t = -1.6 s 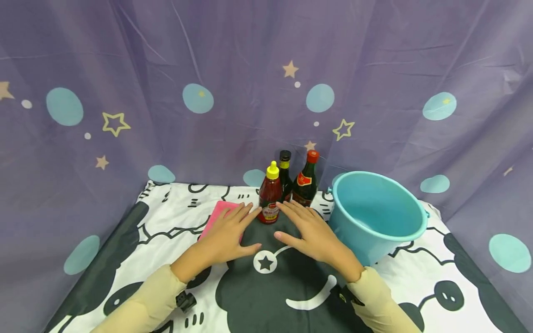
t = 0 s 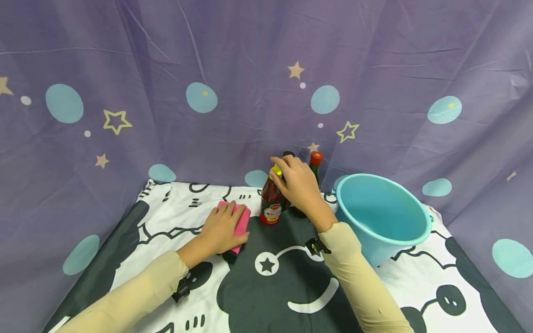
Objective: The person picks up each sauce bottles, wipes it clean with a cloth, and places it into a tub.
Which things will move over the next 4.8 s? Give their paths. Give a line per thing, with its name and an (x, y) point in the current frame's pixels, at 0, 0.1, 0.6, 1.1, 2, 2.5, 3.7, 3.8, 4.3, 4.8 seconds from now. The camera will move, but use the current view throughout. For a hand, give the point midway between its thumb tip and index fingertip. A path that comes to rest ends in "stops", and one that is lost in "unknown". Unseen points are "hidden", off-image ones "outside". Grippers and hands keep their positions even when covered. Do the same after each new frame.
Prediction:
red sauce bottle with yellow cap: (272, 197) (272, 197) (271, 197) (271, 198) (267, 200) (266, 200) (275, 214) (275, 217) stops
right hand: (265, 167) (264, 167) (265, 166) (265, 168) (262, 174) (257, 177) (266, 194) (266, 197) stops

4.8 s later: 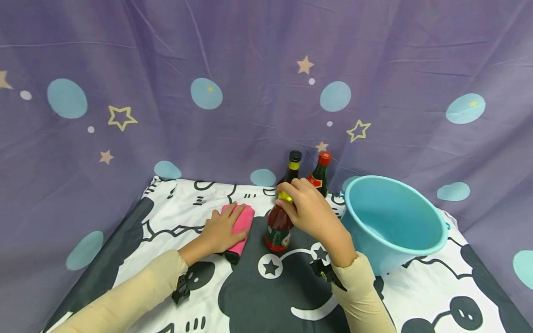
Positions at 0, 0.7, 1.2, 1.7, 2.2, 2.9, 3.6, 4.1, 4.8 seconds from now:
pink cloth with black edge: (234, 230) (235, 232) (234, 231) (236, 219) (258, 213) (259, 208) (264, 208) (269, 212) (267, 215)
left hand: (240, 217) (240, 217) (241, 216) (239, 202) (263, 194) (262, 196) (264, 197) (271, 203) (270, 194)
right hand: (270, 200) (270, 198) (274, 194) (273, 194) (274, 196) (273, 195) (280, 186) stops

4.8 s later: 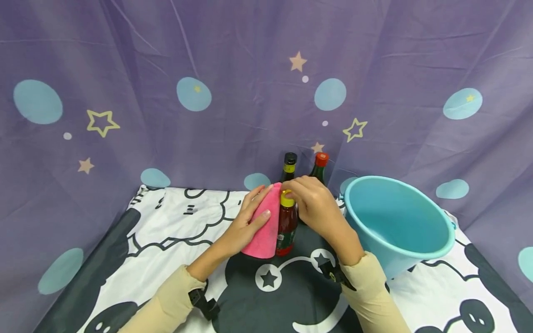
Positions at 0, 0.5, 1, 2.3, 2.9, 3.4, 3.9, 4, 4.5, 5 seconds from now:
pink cloth with black edge: (263, 222) (264, 224) (262, 227) (253, 234) (250, 236) (247, 244) (246, 244) (245, 242) (242, 219) (257, 224)
left hand: (265, 199) (267, 202) (267, 204) (264, 212) (262, 215) (262, 227) (258, 228) (257, 225) (251, 197) (264, 198)

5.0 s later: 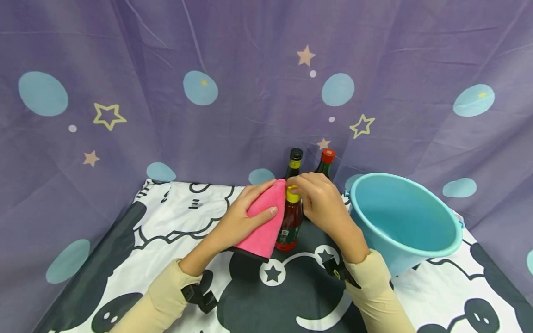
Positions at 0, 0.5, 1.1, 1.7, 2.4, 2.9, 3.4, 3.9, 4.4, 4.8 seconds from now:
pink cloth with black edge: (262, 220) (264, 222) (261, 227) (257, 231) (255, 234) (253, 239) (251, 245) (246, 242) (248, 215) (270, 223)
left hand: (270, 195) (273, 201) (271, 206) (268, 210) (267, 212) (266, 217) (263, 225) (260, 223) (257, 194) (271, 206)

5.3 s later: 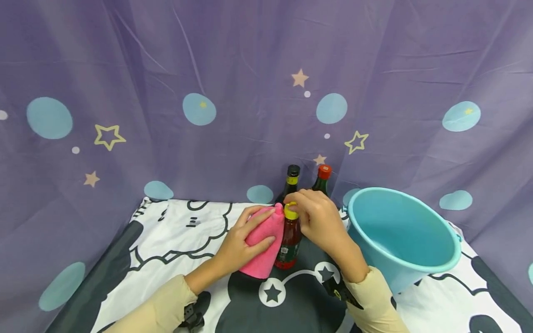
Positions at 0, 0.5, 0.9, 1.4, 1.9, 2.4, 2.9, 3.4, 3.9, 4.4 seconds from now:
pink cloth with black edge: (262, 242) (263, 245) (259, 252) (255, 257) (250, 266) (248, 270) (247, 270) (243, 248) (260, 239) (259, 240)
left hand: (268, 225) (267, 226) (265, 232) (262, 237) (260, 246) (259, 252) (259, 250) (254, 227) (267, 215) (269, 218)

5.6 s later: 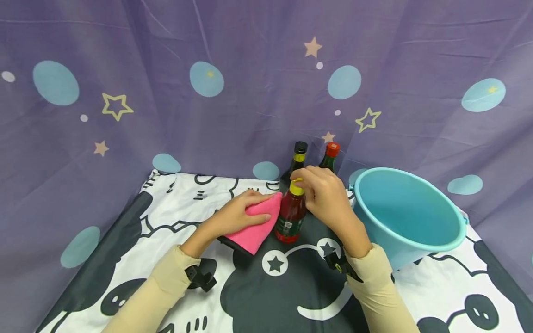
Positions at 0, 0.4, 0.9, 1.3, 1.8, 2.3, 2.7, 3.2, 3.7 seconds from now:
red sauce bottle with yellow cap: (291, 212) (291, 212) (291, 212) (291, 212) (290, 213) (288, 215) (287, 219) (283, 215) (282, 218)
pink cloth with black edge: (255, 225) (253, 229) (250, 237) (250, 237) (248, 234) (244, 226) (244, 225) (242, 223) (240, 221)
left hand: (267, 206) (266, 212) (264, 223) (264, 223) (262, 220) (257, 211) (256, 209) (254, 206) (252, 203)
right hand: (291, 182) (290, 182) (290, 182) (288, 180) (288, 178) (287, 182) (285, 188) (285, 182) (278, 180)

